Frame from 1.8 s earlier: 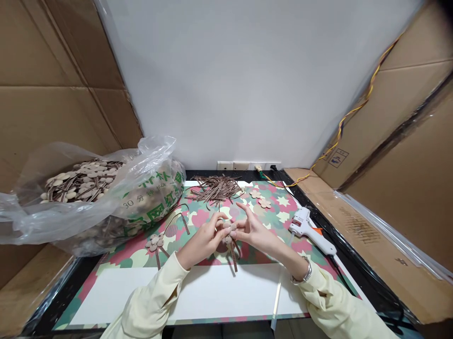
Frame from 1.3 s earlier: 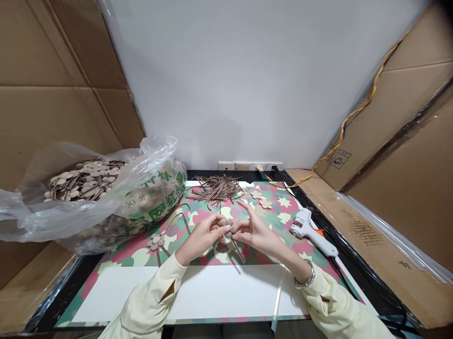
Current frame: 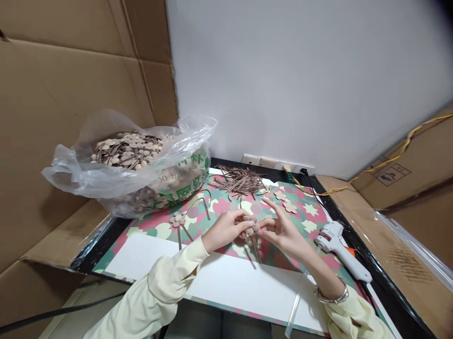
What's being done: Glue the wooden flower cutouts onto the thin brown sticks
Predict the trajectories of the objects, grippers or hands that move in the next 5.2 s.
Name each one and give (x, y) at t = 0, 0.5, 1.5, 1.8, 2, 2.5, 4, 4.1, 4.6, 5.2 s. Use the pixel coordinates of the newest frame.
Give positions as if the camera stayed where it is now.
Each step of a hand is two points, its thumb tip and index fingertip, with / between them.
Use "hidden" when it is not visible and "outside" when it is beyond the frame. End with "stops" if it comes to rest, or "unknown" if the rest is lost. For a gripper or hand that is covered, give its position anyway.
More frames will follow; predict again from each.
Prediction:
wooden flower with brown stems: (252, 229) (252, 224) (117, 105) (132, 142) hidden hidden hidden hidden hidden hidden
left hand: (258, 223)/(255, 227) (259, 224)/(252, 228) (125, 107)/(118, 104) (147, 138)/(139, 138) (133, 120)/(130, 121) (254, 238)/(254, 237) (260, 229)/(256, 246) (262, 230)/(261, 247) (251, 223)/(266, 238) (226, 192)/(217, 204)
right hand: (260, 229)/(262, 201) (262, 228)/(264, 200) (279, 210)/(280, 194) (276, 210)/(276, 196) (276, 210)/(277, 207) (271, 223)/(268, 242) (259, 240)/(261, 236) (259, 237)/(262, 236) (265, 230)/(266, 237) (277, 216)/(284, 226)

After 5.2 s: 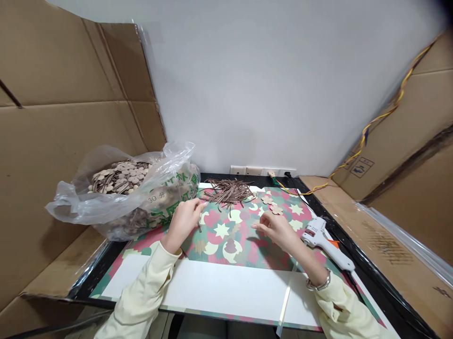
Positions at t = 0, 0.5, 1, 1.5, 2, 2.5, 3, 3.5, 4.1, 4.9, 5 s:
wooden flower cutout: (276, 209) (273, 210) (239, 228) (235, 223) (233, 221) stops
white hot glue gun: (323, 241) (323, 241) (320, 236) (317, 233) (299, 240) (274, 248) stops
left hand: (209, 204)/(202, 217) (226, 216)/(228, 208) (241, 226)/(243, 233) (238, 225)/(237, 231) (233, 222)/(237, 225) (233, 221)/(234, 226) (233, 222)/(234, 226) stops
right hand: (260, 220)/(267, 228) (275, 212)/(272, 206) (281, 219)/(279, 222) (320, 243)/(320, 235) unknown

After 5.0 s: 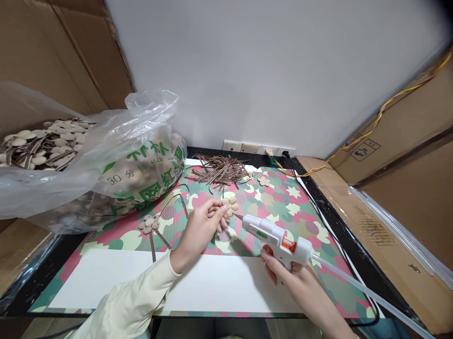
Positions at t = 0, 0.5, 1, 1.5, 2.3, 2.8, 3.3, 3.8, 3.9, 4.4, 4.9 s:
wooden flower cutout: (230, 206) (230, 209) (229, 215) (229, 213) (230, 212) (227, 207) (141, 221) (130, 236) (127, 239) (130, 238) (131, 236)
white hot glue gun: (277, 240) (287, 240) (277, 241) (277, 241) (279, 242) (292, 228) (301, 219) (303, 215) stops
left hand: (229, 207)/(229, 209) (228, 208)/(230, 210) (230, 211)/(232, 217) (230, 211)/(233, 213) (230, 209)/(232, 212) (228, 205)/(226, 210) (137, 225)/(141, 218) (121, 245)/(128, 238) (118, 247)/(126, 239) (120, 245)/(131, 238) (123, 243)/(134, 238)

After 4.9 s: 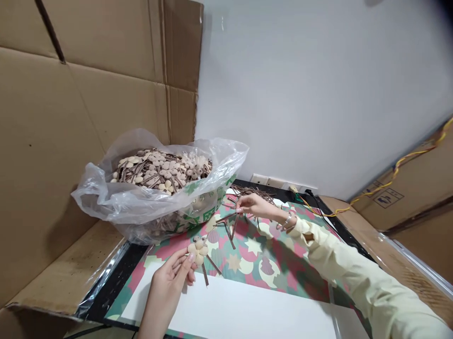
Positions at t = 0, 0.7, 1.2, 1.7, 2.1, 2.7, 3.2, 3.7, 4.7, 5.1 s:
wooden flower cutout: (197, 250) (284, 221) (296, 243) (305, 258) (304, 258) (293, 240) (298, 249) (298, 249) (302, 242) (301, 245)
thin bent brown stick: (231, 218) (308, 251) (316, 265) (308, 273) (296, 271) (314, 267) (303, 265) (302, 265) (302, 256) (302, 259)
left hand: (197, 255)/(197, 253) (285, 221)/(284, 226) (301, 243)/(301, 246) (308, 254)/(309, 265) (307, 253)/(305, 258) (296, 239)/(295, 242) (303, 247)/(301, 252) (303, 249)/(304, 254) (301, 240)/(299, 242) (302, 243)/(296, 249)
right hand: (236, 211)/(238, 215) (318, 241)/(309, 250) (320, 254)/(310, 247) (305, 251)/(301, 249) (302, 249)/(297, 248) (315, 253)/(317, 260) (307, 249)/(304, 258) (306, 250)/(307, 253) (312, 248)/(308, 233) (310, 254)/(305, 235)

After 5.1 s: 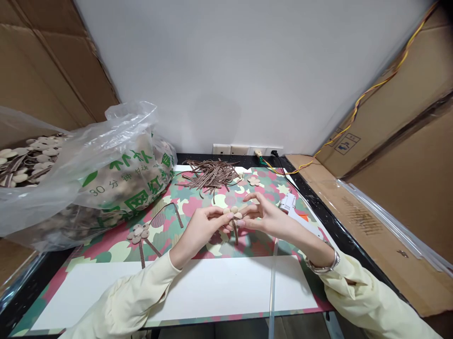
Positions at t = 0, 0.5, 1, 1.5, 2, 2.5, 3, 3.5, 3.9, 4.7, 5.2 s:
wooden flower cutout: (236, 215) (234, 213) (235, 213) (233, 214) (233, 215) (233, 216) (229, 207) stops
thin bent brown stick: (236, 229) (240, 230) (243, 228) (240, 230) (238, 233) (238, 233) (235, 233) (231, 234) (231, 230) (226, 231) (228, 232)
left hand: (235, 213)/(234, 219) (235, 213)/(234, 215) (235, 214)/(232, 221) (236, 217)/(234, 224) (237, 217)/(233, 225) (236, 218)/(236, 227) (230, 208)/(237, 215) (230, 208)/(235, 214) (228, 206)/(231, 216) (230, 209)/(231, 210) (233, 213)/(235, 212)
right hand: (239, 223)/(244, 203) (234, 228)/(240, 208) (239, 230)/(238, 209) (240, 216)/(240, 199) (240, 217)/(241, 198) (241, 220)/(240, 198) (236, 224)/(226, 217) (241, 208)/(241, 196) (238, 217)/(242, 197) (237, 215)/(240, 192) (237, 216)/(241, 191)

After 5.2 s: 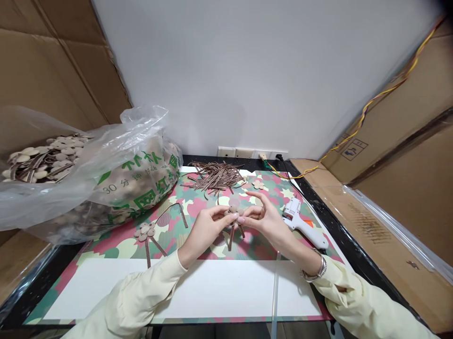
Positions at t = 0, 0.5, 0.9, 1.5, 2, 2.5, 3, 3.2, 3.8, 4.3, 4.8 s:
wooden flower cutout: (235, 210) (235, 210) (234, 210) (233, 215) (64, 138) (31, 147) hidden hidden hidden hidden hidden
thin bent brown stick: (232, 234) (230, 232) (231, 232) (228, 237) (116, 155) hidden hidden hidden hidden hidden hidden
left hand: (238, 214)/(239, 214) (237, 215)/(237, 216) (235, 212)/(236, 214) (239, 219)/(237, 223) (77, 145)/(59, 132) (66, 146)/(50, 144) (41, 118)/(50, 124) (213, 214)/(220, 218) (232, 218)/(242, 220) (235, 225)/(244, 230) (233, 227)/(243, 232)
right hand: (243, 217)/(246, 194) (243, 215)/(249, 191) (240, 220)/(246, 193) (250, 208)/(257, 193) (289, 206)/(292, 205) (271, 200)/(273, 206) (265, 200)/(248, 212) (269, 195)/(237, 219) (269, 197)/(235, 220) (270, 198)/(246, 226) (268, 198)/(244, 226)

